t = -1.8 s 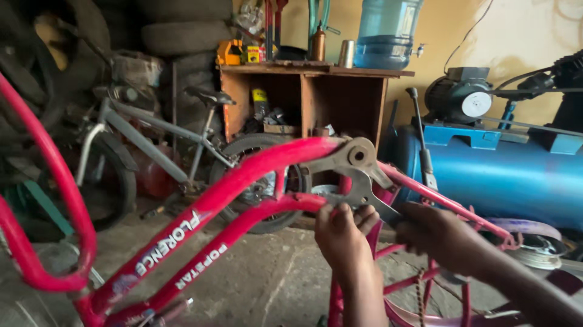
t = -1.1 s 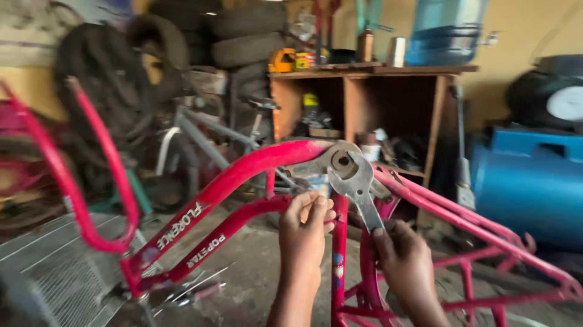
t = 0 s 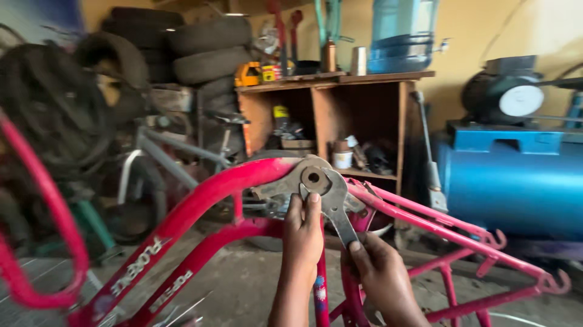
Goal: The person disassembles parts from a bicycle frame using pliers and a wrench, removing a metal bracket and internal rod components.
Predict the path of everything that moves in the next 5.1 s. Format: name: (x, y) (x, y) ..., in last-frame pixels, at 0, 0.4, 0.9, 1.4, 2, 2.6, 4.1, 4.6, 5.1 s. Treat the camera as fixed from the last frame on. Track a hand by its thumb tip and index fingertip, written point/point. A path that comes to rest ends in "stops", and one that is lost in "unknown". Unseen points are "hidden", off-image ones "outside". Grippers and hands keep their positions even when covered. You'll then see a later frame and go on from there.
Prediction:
large flat double-ended steel wrench: (351, 243) (329, 243) (399, 214) (354, 107) (383, 133) (341, 261) (291, 138) (366, 193) (395, 211)
round threaded metal bearing cup: (313, 177) (327, 181) (313, 184) (293, 185) (294, 188) (296, 189) (296, 189) (305, 187) (311, 186)
left hand: (314, 196)/(321, 202) (311, 196)/(321, 197) (318, 205)/(315, 189) (313, 196)/(320, 200) (310, 200)/(314, 197) (284, 231)/(287, 220) (196, 174)/(220, 163) (271, 183)/(273, 170) (254, 180)/(261, 184)
right hand: (353, 245)/(348, 255) (323, 254)/(312, 249) (389, 214)/(400, 226) (336, 129)/(342, 112) (360, 144)/(376, 130) (338, 246)/(343, 262) (303, 126)/(274, 102) (381, 194)/(371, 175) (379, 216)/(390, 220)

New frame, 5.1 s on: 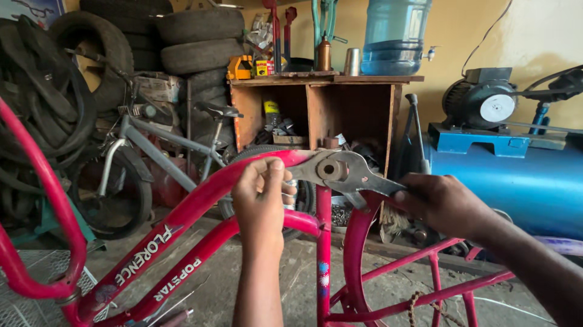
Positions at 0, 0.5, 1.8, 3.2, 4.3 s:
large flat double-ended steel wrench: (405, 193) (316, 238) (379, 93) (377, 101) (316, 88)
round threaded metal bearing cup: (330, 169) (330, 170) (323, 166) (317, 166) (294, 165)
left hand: (278, 162)/(283, 166) (265, 176)/(255, 161) (272, 179)/(237, 175) stops
right hand: (392, 197)/(400, 201) (314, 233)/(315, 227) (356, 120)/(351, 118) (363, 125)/(341, 118) (321, 101)/(312, 106)

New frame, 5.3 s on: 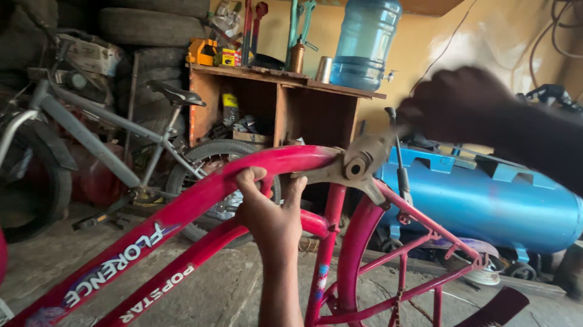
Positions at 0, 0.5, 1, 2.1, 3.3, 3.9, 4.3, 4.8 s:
large flat double-ended steel wrench: (417, 114) (375, 245) (427, 125) (430, 204) (406, 95) (403, 93) (425, 211) (351, 265)
right hand: (414, 129)/(404, 113) (375, 231)/(369, 233) (423, 147)/(392, 137) (411, 201)/(406, 197) (398, 127)/(360, 130) (403, 122)/(377, 117) (405, 209)/(405, 209) (353, 255)/(345, 248)

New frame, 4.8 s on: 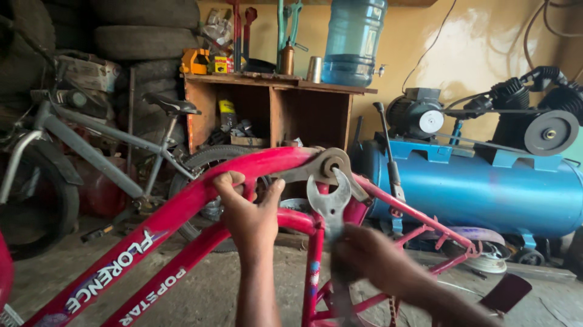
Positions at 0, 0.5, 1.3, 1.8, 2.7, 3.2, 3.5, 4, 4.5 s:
large flat double-ended steel wrench: (338, 256) (407, 111) (409, 149) (312, 243) (394, 109) (404, 131) (405, 155) (411, 173) (310, 257)
left hand: (281, 181)/(241, 178) (284, 178)/(244, 175) (281, 180)/(242, 178) (282, 180)/(242, 178) (281, 179)/(241, 175) (281, 178)/(243, 176) (281, 179)/(242, 176) (283, 179)/(243, 176) (280, 182)/(253, 185)
right hand: (339, 246)/(332, 241) (399, 129)/(371, 124) (407, 153)/(403, 152) (318, 237)/(310, 238) (390, 128)/(366, 120) (392, 134)/(380, 134) (401, 156)/(390, 151) (410, 176)/(402, 175) (313, 250)/(312, 242)

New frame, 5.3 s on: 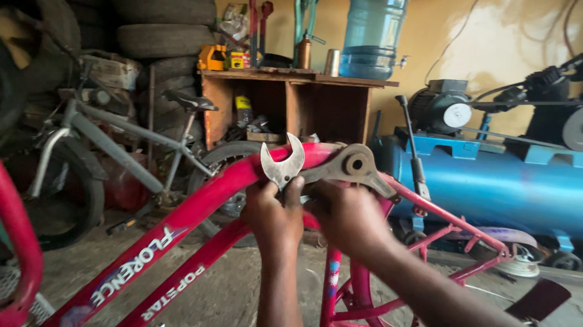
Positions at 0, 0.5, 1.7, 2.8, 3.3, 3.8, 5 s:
left hand: (301, 180)/(284, 178) (293, 179)/(280, 179) (291, 180)/(281, 181) stops
right hand: (316, 201)/(317, 190) (343, 183)/(364, 155) (335, 181)/(370, 168) (335, 180)/(366, 168) (333, 176)/(362, 177) (334, 175)/(360, 167) (340, 179)/(365, 161)

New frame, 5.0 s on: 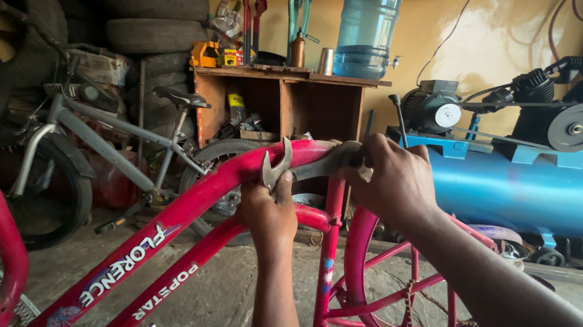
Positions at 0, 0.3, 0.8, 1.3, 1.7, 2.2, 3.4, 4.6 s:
large flat double-ended steel wrench: (273, 214) (274, 216) (273, 216) (274, 216) (268, 213) (268, 215) (269, 215) (286, 195)
left hand: (289, 175)/(280, 174) (289, 176)/(281, 174) (288, 177)/(278, 177) (289, 176)/(277, 176) (284, 175)/(273, 177) (283, 175)/(273, 176) (285, 176)/(275, 174) (316, 151)/(298, 169)
right hand: (343, 174)/(368, 157) (342, 176)/(365, 157) (343, 176)/(366, 159) (345, 175)/(378, 158) (345, 229)/(364, 201) (344, 247)/(345, 212) (333, 179)/(367, 164) (356, 237)/(357, 206)

